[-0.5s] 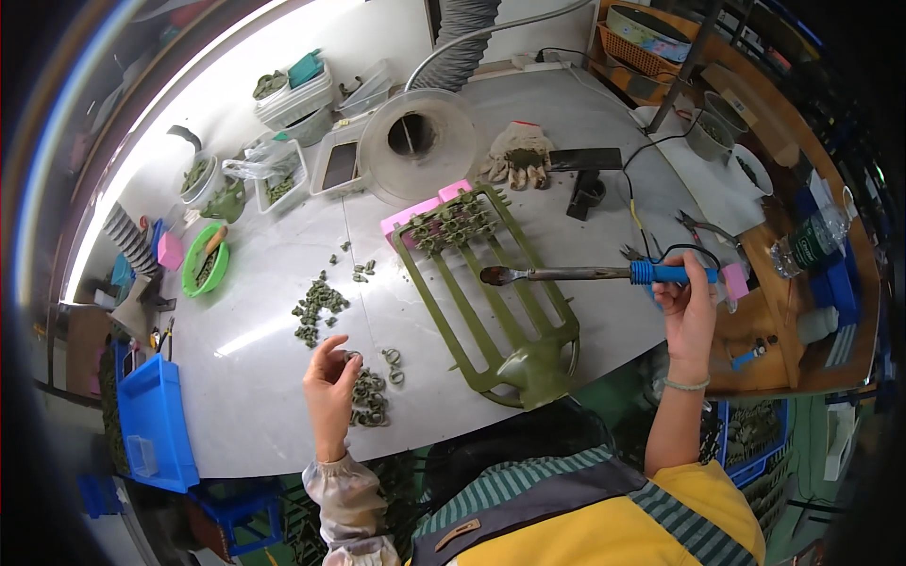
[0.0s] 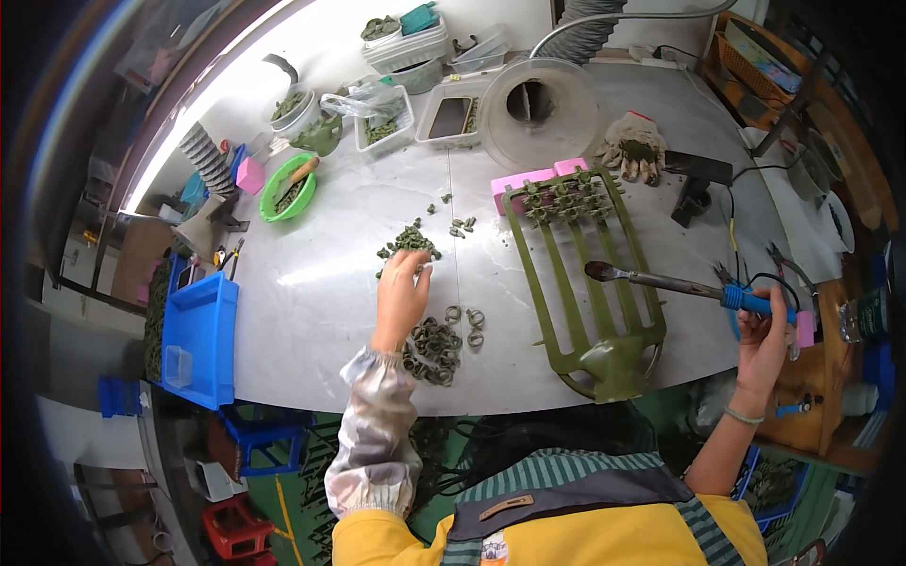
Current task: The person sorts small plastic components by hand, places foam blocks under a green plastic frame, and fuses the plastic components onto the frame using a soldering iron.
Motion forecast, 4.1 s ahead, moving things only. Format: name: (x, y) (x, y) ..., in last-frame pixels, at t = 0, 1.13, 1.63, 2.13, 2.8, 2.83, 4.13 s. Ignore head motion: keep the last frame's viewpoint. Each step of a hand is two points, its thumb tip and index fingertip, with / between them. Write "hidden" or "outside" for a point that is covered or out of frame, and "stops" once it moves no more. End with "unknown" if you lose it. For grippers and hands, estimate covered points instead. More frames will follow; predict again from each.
soldering iron with blue handle: (694, 289) (668, 286) (667, 295) (670, 297) (670, 295) (669, 295) (718, 178)
small green plastic component: hidden (433, 250) (440, 279) (450, 285) (452, 293) (452, 293) (426, 356)
left hand: (434, 272)/(432, 261) (428, 258)/(427, 241) (444, 290)/(425, 256) (442, 292)/(444, 275) (442, 298)/(438, 274) (442, 298)/(436, 273) (426, 363)/(412, 339)
right hand: (780, 290)/(760, 292) (762, 282)/(741, 288) (761, 288)/(741, 292) (763, 290)/(744, 294) (762, 290)/(743, 293) (762, 290)/(743, 293) (769, 200)/(759, 200)

